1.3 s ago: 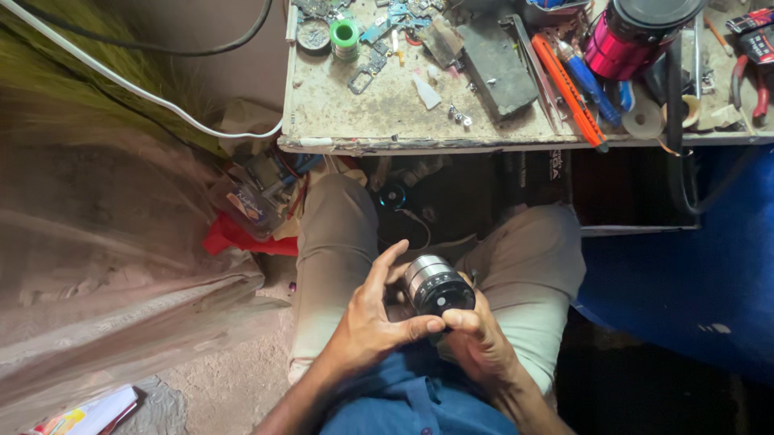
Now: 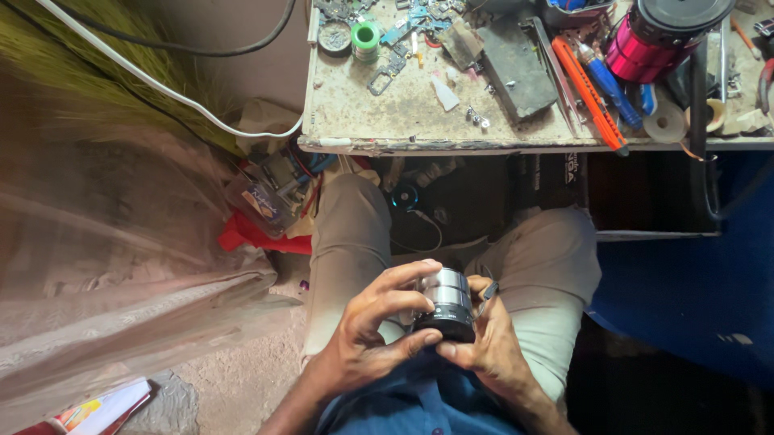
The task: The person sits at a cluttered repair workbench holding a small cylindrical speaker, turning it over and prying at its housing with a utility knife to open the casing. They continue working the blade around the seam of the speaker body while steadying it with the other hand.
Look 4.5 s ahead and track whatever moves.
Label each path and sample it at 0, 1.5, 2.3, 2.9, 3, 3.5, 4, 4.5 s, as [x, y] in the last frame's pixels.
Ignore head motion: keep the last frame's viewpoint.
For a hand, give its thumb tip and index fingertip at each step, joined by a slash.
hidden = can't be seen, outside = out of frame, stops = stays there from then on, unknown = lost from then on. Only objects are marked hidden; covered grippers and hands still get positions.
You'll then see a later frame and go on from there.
silver cylindrical speaker: [444, 303] [445, 307] [447, 307] [448, 305] [447, 305] [443, 311] [445, 311] [434, 323]
left hand: [436, 340]/[428, 305] [439, 343]/[433, 303] [437, 347]/[421, 306] [439, 344]/[438, 298] [437, 345]/[432, 274] [432, 358]/[414, 254] [436, 364]/[412, 254] [421, 376]/[398, 264]
right hand: [445, 349]/[456, 288] [441, 352]/[455, 289] [441, 356]/[458, 289] [444, 353]/[459, 285] [442, 355]/[456, 287] [448, 363]/[453, 288] [444, 355]/[455, 288] [430, 375]/[446, 303]

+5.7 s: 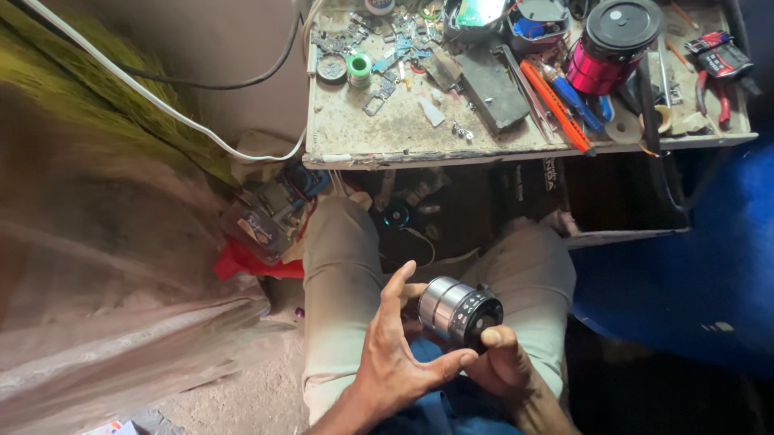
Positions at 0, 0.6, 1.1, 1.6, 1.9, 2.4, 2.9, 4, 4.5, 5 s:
silver cylindrical speaker: [460, 313] [458, 323] [447, 324] [438, 319] [438, 320] [437, 320] [437, 316] [445, 315] [440, 316] [438, 314]
left hand: [470, 358]/[405, 261] [470, 377]/[410, 271] [423, 363]/[424, 270] [437, 332]/[410, 266] [434, 326]/[407, 273] [412, 309]/[408, 276] [431, 329]/[411, 276] [421, 323]/[411, 273] [431, 335]/[411, 275] [430, 332]/[412, 275]
right hand: [487, 334]/[440, 295] [472, 356]/[448, 301] [443, 369]/[459, 300] [451, 335]/[436, 315] [452, 334]/[433, 312] [453, 331]/[432, 307] [448, 330]/[435, 308] [461, 324]/[433, 300] [450, 332]/[440, 307] [447, 335]/[439, 306]

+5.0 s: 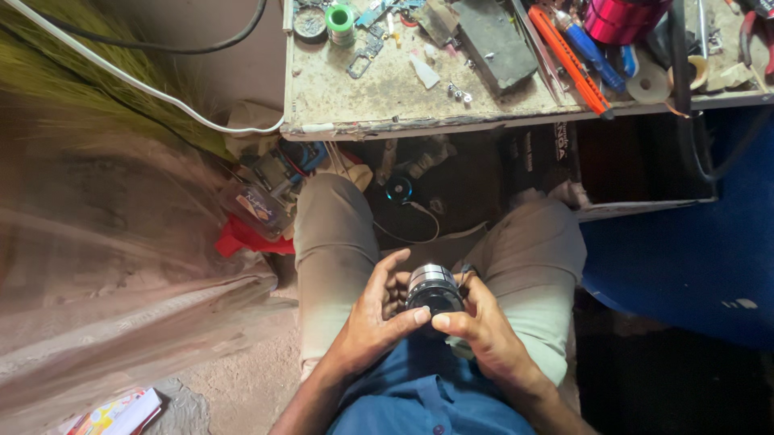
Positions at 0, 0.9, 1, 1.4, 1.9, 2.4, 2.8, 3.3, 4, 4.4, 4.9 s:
silver cylindrical speaker: [433, 295] [426, 290] [425, 289] [425, 288] [430, 290] [430, 291] [431, 289] [436, 294] [436, 320] [437, 323] [441, 329]
left hand: [423, 315]/[406, 253] [436, 306]/[404, 244] [438, 304]/[406, 243] [434, 300]/[401, 242] [422, 317]/[403, 251] [422, 316]/[403, 252] [426, 317]/[404, 248] [431, 337]/[411, 247] [431, 372]/[427, 282] [426, 375]/[430, 284] [435, 377]/[435, 289]
right hand: [441, 318]/[436, 286] [429, 317]/[434, 277] [432, 319]/[437, 273] [431, 318]/[435, 277] [439, 318]/[433, 281] [439, 317]/[435, 279] [440, 318]/[434, 278] [442, 334]/[450, 274] [441, 368]/[449, 294] [442, 380]/[452, 292] [448, 383]/[450, 292]

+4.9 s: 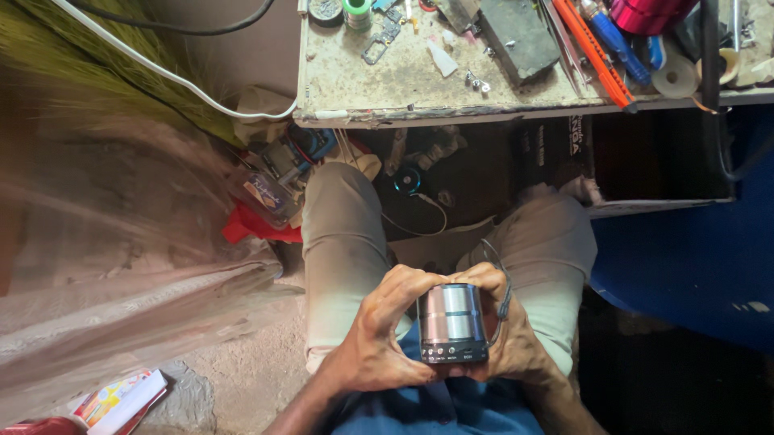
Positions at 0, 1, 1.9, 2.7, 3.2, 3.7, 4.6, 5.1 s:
silver cylindrical speaker: [451, 323] [445, 314] [386, 236] [384, 210] [365, 56] [354, 36] stops
left hand: [444, 370]/[447, 282] [441, 362]/[437, 270] [357, 217]/[392, 219] [370, 193]/[361, 139] [201, 56]/[247, 55] [301, 206]/[275, 159] [353, 261]/[347, 235] [357, 247]/[355, 230]
right hand: [456, 376]/[460, 285] [455, 371]/[455, 274] [431, 304]/[471, 232] [374, 268]/[405, 148] [345, 104]/outside [327, 72]/outside [447, 273]/[447, 275] [693, 63]/[773, 21]

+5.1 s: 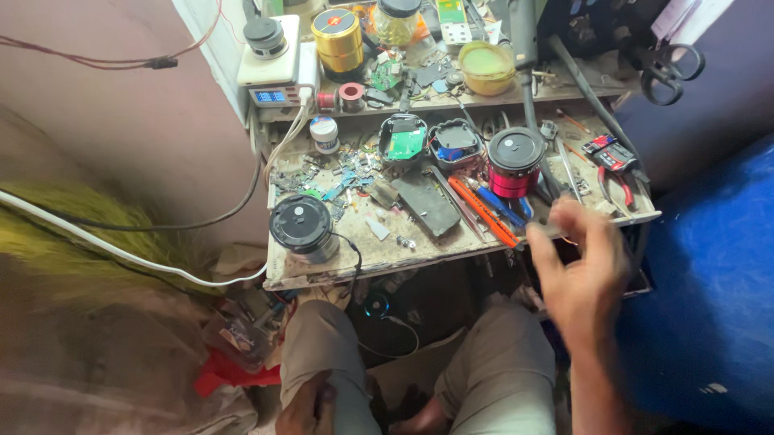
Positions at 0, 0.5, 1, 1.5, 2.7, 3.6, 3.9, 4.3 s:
pink cylindrical speaker: [514, 163] [530, 159] [404, 366] [385, 393] [382, 383] [404, 427] [388, 410] [393, 408]
left hand: [329, 388]/[325, 370] [335, 389]/[328, 366] [402, 421]/[373, 339] [371, 414]/[369, 350] [332, 382]/[362, 357] outside/[344, 379] outside/[355, 364] outside/[369, 374]
right hand: [531, 231]/[562, 209] [499, 182]/[555, 130] [387, 411]/[401, 331] outside/[388, 359] outside/[386, 359] outside/[396, 385] outside/[398, 366] [404, 421]/[404, 352]

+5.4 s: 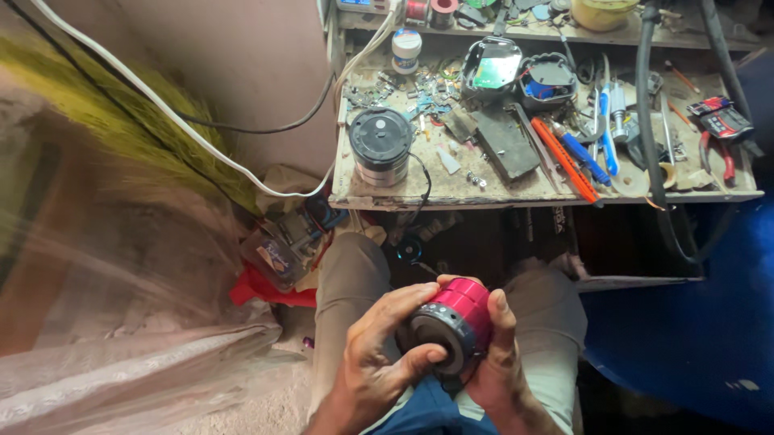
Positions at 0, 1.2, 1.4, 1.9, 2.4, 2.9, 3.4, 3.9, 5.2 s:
silver cylindrical speaker: [381, 146] [381, 146] [381, 146] [381, 146] [381, 146] [380, 146] [613, 71] [718, 82] [719, 80]
pink cylindrical speaker: [451, 324] [427, 318] [430, 323] [444, 328] [370, 320] [321, 336] [317, 324] [330, 317] [377, 192]
left hand: [441, 357]/[427, 294] [434, 356]/[402, 281] [442, 360]/[411, 287] [457, 375]/[422, 296] [403, 356]/[359, 281] [346, 366]/[303, 295] [299, 310]/[310, 271] [311, 304]/[321, 266] [403, 225]/[358, 151]
right hand: [510, 292]/[449, 281] [470, 315]/[435, 282] [472, 322]/[432, 287] [477, 321]/[438, 308] [441, 278]/[437, 249] [356, 180]/[424, 84] [554, 116]/[713, 4] [685, 100]/outside [518, 256]/[534, 208]

